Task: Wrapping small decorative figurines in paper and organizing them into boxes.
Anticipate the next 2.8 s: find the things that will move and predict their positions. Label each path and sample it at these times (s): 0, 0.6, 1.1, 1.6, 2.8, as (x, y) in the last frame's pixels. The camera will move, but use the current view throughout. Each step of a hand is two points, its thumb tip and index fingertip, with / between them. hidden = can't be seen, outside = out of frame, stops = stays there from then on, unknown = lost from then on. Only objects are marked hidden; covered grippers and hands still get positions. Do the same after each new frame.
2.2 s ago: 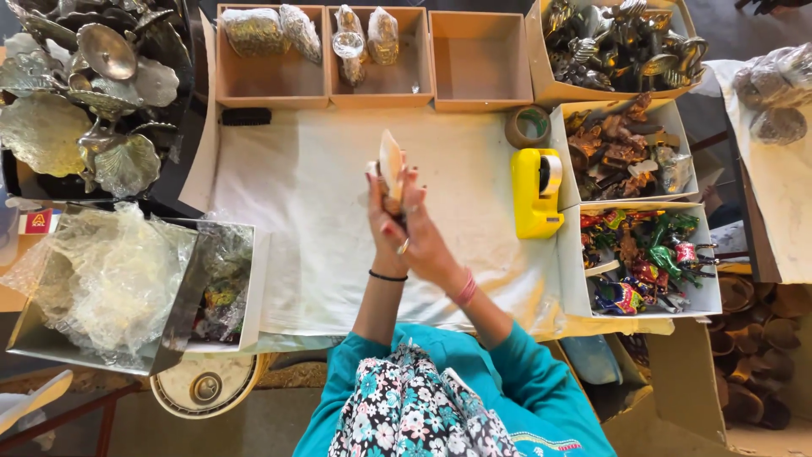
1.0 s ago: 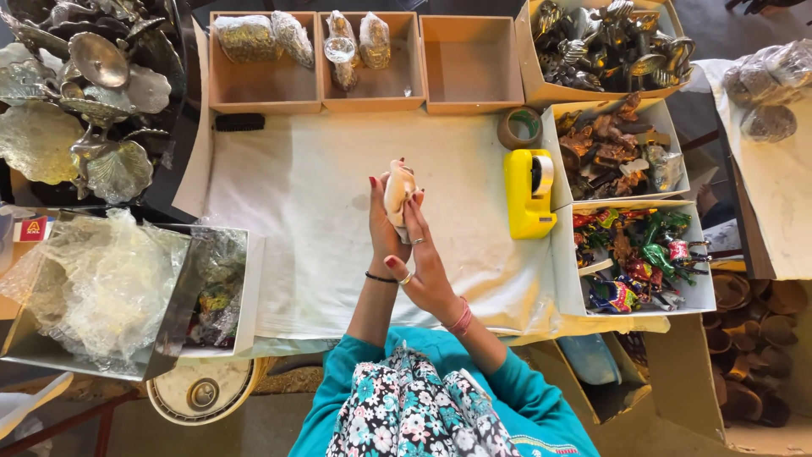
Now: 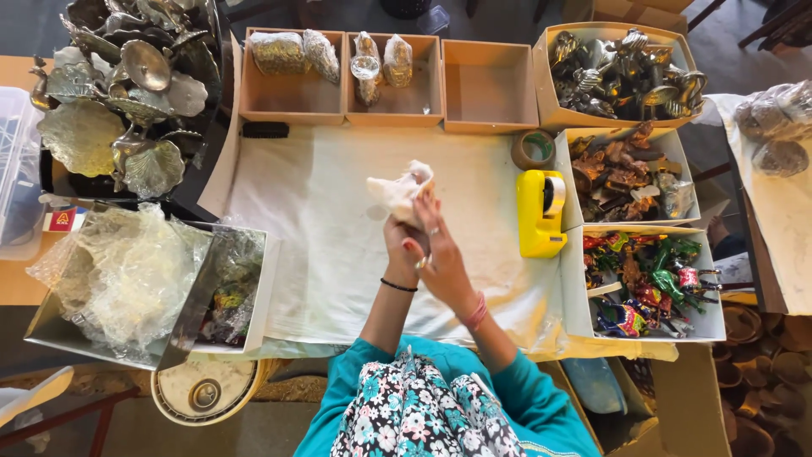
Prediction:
small copper-colored figurine with ring top: hidden (423, 213) (404, 209) (437, 210) (415, 197)
small white wiping cloth: (402, 193) (448, 199) (465, 197) (458, 190) (424, 207)
left hand: (404, 200)/(418, 183) (417, 194)/(418, 178) (392, 185)/(392, 171) (424, 195)/(434, 185) (400, 193)/(420, 178)
right hand: (409, 239)/(420, 196) (457, 211)/(458, 208) (491, 210)/(480, 192) (468, 204)/(476, 188) (433, 224)/(433, 204)

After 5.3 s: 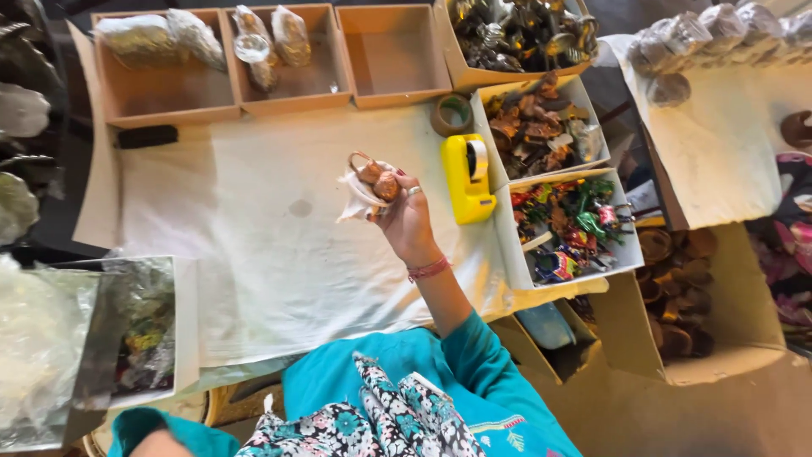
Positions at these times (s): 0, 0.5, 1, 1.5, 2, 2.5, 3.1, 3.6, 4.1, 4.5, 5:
small copper-colored figurine with ring top: (378, 179) (374, 180) (373, 175) (335, 164) (310, 177) (329, 181) (339, 185) (337, 182) (343, 199) (348, 213) (353, 229)
small white wiping cloth: (360, 197) (356, 198) (354, 190) (346, 188) (329, 201) (344, 192) (355, 182) (348, 191) (333, 204) (336, 204) (340, 208)
right hand: (404, 176)/(380, 167) (398, 174)/(375, 167) (393, 176)/(371, 160) (347, 208)/(343, 186) (342, 221)/(333, 196) (346, 207)/(344, 191) (360, 183)/(356, 180) (350, 190)/(343, 181) (345, 205)/(329, 193) (347, 206)/(335, 199) (360, 198)/(343, 213)

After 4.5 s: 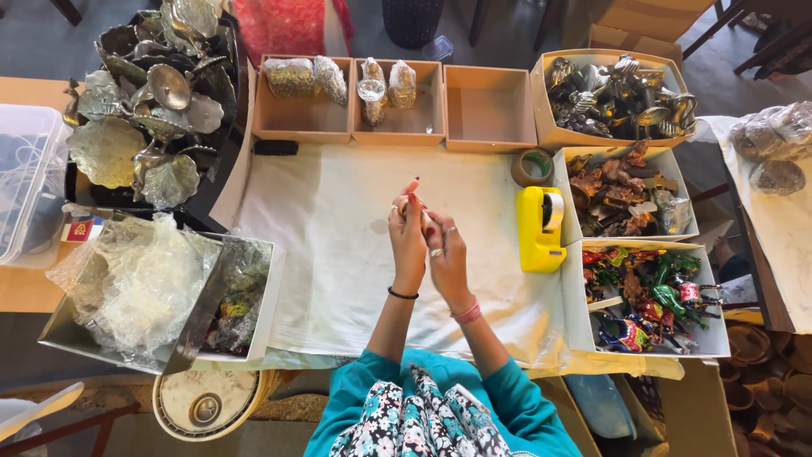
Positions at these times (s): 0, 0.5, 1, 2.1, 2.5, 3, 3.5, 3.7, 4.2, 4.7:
small copper-colored figurine with ring top: (435, 231) (436, 247) hidden (437, 233) (435, 234) (433, 235) (431, 236) (428, 209) (434, 221) (440, 232)
small white wiping cloth: (426, 221) (431, 223) (437, 226) (444, 248) (441, 217) (427, 214) (441, 233) (455, 224) (449, 205) (442, 210)
left hand: (414, 197)/(421, 187) (435, 207)/(441, 199) (420, 205)/(429, 223) (425, 214)/(420, 221) (428, 208)/(421, 213) (411, 203)/(420, 211) (419, 208)/(417, 209) (448, 210)/(433, 211) (456, 230)/(420, 188) (447, 240)/(452, 227)
right hand: (436, 225)/(426, 217) (448, 222)/(430, 232) (433, 233)/(445, 217) (456, 216)/(431, 226) (444, 226)/(446, 209) (430, 237)/(431, 210) (448, 222)/(422, 237) (462, 215)/(443, 219) (456, 209)/(453, 197) (456, 209)/(449, 197)

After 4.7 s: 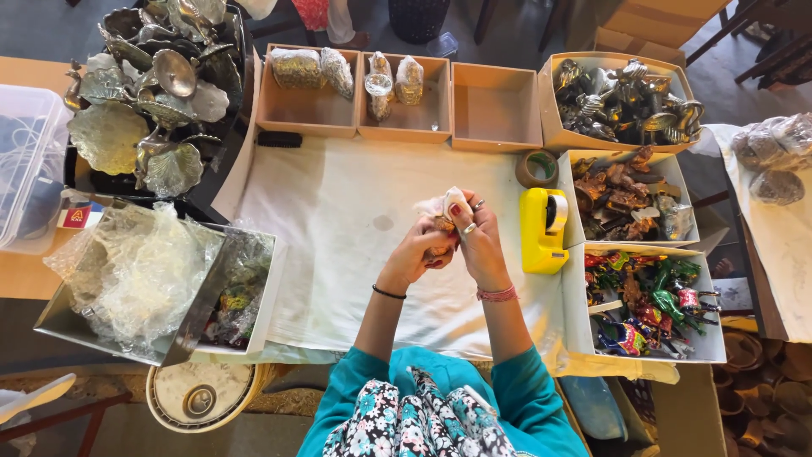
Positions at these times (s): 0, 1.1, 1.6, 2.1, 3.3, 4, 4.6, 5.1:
small copper-colored figurine with ring top: (441, 228) (424, 199) (417, 199) (448, 221) (455, 206) (448, 213) (440, 215) (450, 217)
small white wiping cloth: (444, 206) (438, 222) (449, 216) (460, 210) (457, 211) (452, 219) (456, 226) (463, 224)
left hand: (449, 237)/(453, 224) (421, 204)/(414, 189) (431, 208)/(393, 182) (429, 210)/(421, 189) (459, 215)/(455, 226) (437, 207)/(443, 240) (420, 201)/(446, 216) (433, 204)/(446, 226)
right hand: (459, 205)/(452, 193) (446, 234)/(444, 208) (442, 233)/(439, 196) (472, 195)/(458, 180) (471, 198)/(448, 189) (468, 201)/(437, 188) (467, 212)/(441, 200) (475, 208)/(448, 203)

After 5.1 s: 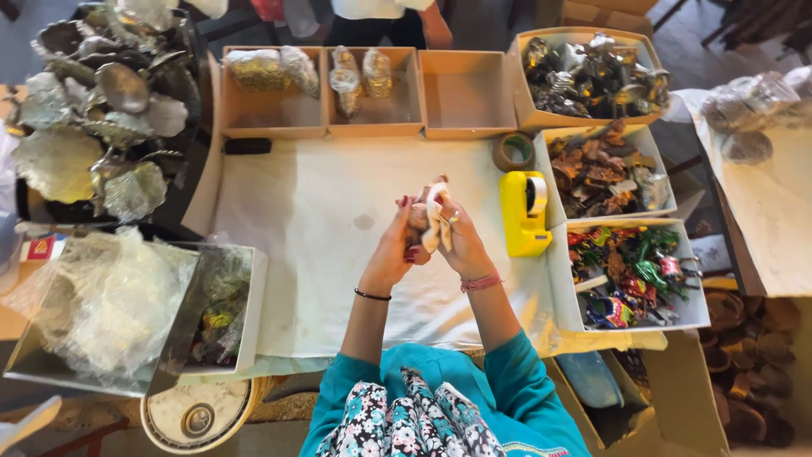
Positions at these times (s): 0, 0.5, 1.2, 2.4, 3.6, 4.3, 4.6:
small copper-colored figurine with ring top: (422, 213) (410, 212) (432, 201) (408, 209) (396, 187) hidden hidden
small white wiping cloth: (436, 220) (420, 220) (436, 224) (422, 207) (424, 187) (409, 177) (415, 188)
left hand: (404, 203)/(419, 223) (396, 202)/(414, 222) (418, 211)/(427, 235) (418, 228)/(407, 220) (401, 182)/(401, 183) (402, 166)/(402, 166) (409, 166)/(401, 167)
right hand: (446, 202)/(420, 199) (431, 203)/(413, 201) (449, 201)/(420, 200) (426, 206)/(419, 201) (437, 201)/(435, 191) (411, 207)/(409, 194) (427, 196)/(414, 187)

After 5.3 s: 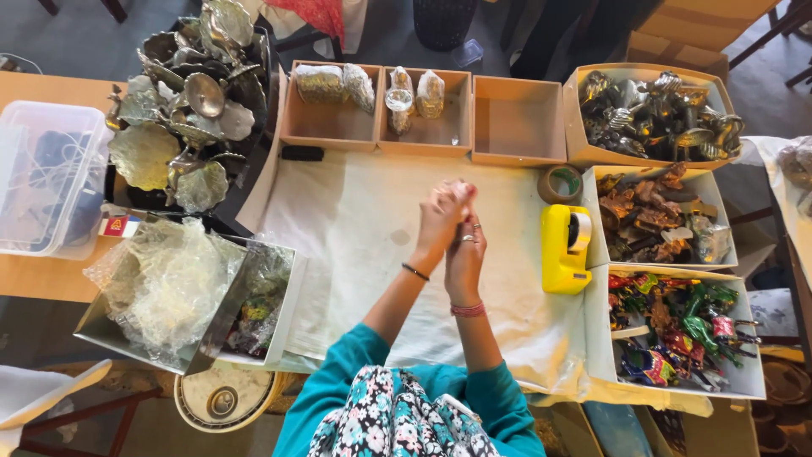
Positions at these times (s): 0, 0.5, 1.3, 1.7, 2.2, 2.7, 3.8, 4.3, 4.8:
small copper-colored figurine with ring top: hidden hidden hidden (458, 236) (466, 226) (461, 224) (450, 176) (460, 178) (457, 221)
small white wiping cloth: (464, 209) (441, 227) (461, 224) (473, 219) (475, 220) (466, 239) (463, 217) (466, 216) (446, 234)
left hand: (470, 191)/(456, 183) (449, 177)/(441, 166) (452, 182)/(457, 163) (455, 185)/(467, 161) (449, 189)/(452, 171) (452, 183)/(457, 161) (474, 163)/(456, 160) (487, 156)/(462, 152) (471, 196)/(460, 196)
right hand: (464, 218)/(461, 196) (437, 228)/(442, 211) (452, 233)/(463, 211) (482, 223)/(462, 228) (488, 216)/(459, 218) (481, 218)/(455, 218) (489, 215)/(468, 208) (492, 213)/(468, 202) (480, 215)/(451, 217)

